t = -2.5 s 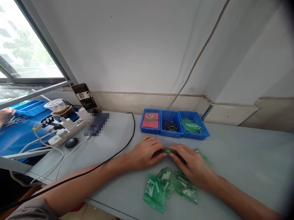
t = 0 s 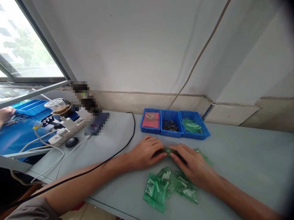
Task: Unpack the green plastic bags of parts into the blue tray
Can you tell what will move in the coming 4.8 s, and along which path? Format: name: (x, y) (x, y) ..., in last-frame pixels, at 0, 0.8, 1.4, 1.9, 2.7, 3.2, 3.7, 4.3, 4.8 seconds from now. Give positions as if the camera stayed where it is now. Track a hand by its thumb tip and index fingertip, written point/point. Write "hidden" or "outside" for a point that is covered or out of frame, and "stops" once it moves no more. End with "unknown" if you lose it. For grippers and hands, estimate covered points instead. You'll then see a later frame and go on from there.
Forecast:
left hand: (166, 155)/(163, 153) (167, 154)/(163, 153) (167, 155)/(163, 153) (167, 155)/(163, 154) (167, 155)/(162, 154) (167, 155)/(163, 154) (167, 155)/(163, 154) (166, 152)/(159, 153) (162, 147)/(164, 146)
right hand: (173, 154)/(168, 151) (173, 154)/(169, 152) (174, 154)/(169, 153) (174, 154)/(169, 154) (174, 154)/(169, 153) (174, 154)/(169, 154) (174, 154)/(169, 153) (179, 152)/(172, 150) (176, 150)/(174, 148)

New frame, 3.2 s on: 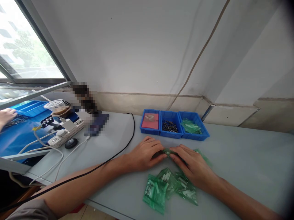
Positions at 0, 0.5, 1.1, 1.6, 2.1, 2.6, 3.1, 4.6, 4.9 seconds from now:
small green bag of white parts: (167, 152) (168, 152) (168, 151) (169, 149) (172, 149) (171, 153) (172, 157) (168, 150) (167, 151)
left hand: (167, 156)/(162, 155) (166, 156)/(163, 154) (165, 153)/(158, 154) (161, 148)/(164, 146) (162, 152)/(171, 148) (167, 159)/(168, 150) (167, 162)/(170, 149) (163, 151)/(161, 152) (163, 151)/(161, 154)
right hand: (173, 155)/(168, 155) (174, 155)/(168, 154) (179, 153)/(172, 151) (176, 151)/(174, 149) (179, 148)/(176, 148) (177, 154)/(172, 152) (182, 155)/(175, 155) (174, 154)/(172, 154) (172, 156)/(171, 152)

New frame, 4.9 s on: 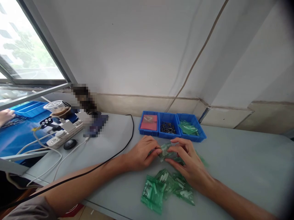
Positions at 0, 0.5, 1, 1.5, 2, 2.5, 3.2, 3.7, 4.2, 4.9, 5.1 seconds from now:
small green bag of white parts: (165, 152) (166, 154) (170, 149) (168, 152) (166, 153) (168, 150) (177, 134) (187, 127) (201, 131) stops
left hand: (161, 151)/(159, 155) (162, 152)/(159, 156) (163, 153)/(162, 152) (161, 153)/(166, 151) (161, 152)/(163, 151) (163, 152)/(159, 153) (161, 151)/(160, 150) (163, 155)/(161, 154) (161, 154)/(155, 150) (156, 147)/(167, 152) (160, 152)/(169, 153)
right hand: (170, 157)/(168, 153) (174, 154)/(168, 154) (175, 150)/(173, 143) (173, 153)/(170, 155) (173, 155)/(168, 155) (173, 152)/(173, 145) (179, 143)/(175, 133) (182, 140)/(190, 124) (175, 146)/(171, 143) (166, 172)/(154, 166) (166, 173)/(153, 166)

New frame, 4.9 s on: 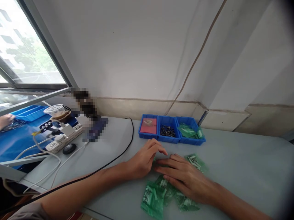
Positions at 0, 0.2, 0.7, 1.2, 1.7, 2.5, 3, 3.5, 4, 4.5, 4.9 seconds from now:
small green bag of white parts: (154, 161) (155, 162) (159, 151) (161, 149) (165, 151) (166, 151) (167, 152) (167, 153) stops
left hand: (156, 151)/(167, 155) (159, 156)/(168, 157) (162, 154)/(165, 150) (162, 152)/(162, 147) (162, 152)/(163, 144) (161, 151)/(162, 143) (161, 152)/(162, 148) (160, 153)/(162, 152) (161, 153)/(163, 152) (161, 154)/(163, 153) (162, 156)/(163, 154)
right hand: (166, 177)/(154, 171) (166, 178)/(153, 171) (171, 161)/(161, 156) (172, 161)/(162, 156) (175, 156)/(170, 156) (172, 156)/(169, 146) (171, 157)/(168, 146) (172, 156)/(167, 146) stops

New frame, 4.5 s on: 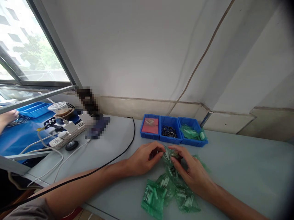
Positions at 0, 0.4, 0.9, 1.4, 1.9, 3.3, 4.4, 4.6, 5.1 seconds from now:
left hand: (162, 154)/(164, 154) (163, 156)/(165, 154) (163, 157)/(165, 155) (164, 158)/(166, 157) (164, 157)/(165, 151) (164, 157)/(165, 154) (166, 159)/(167, 158) stops
right hand: (173, 157)/(169, 148) (173, 158)/(168, 149) (172, 158)/(168, 151) (171, 159)/(166, 153) (173, 157)/(169, 153) (174, 158)/(171, 158) stops

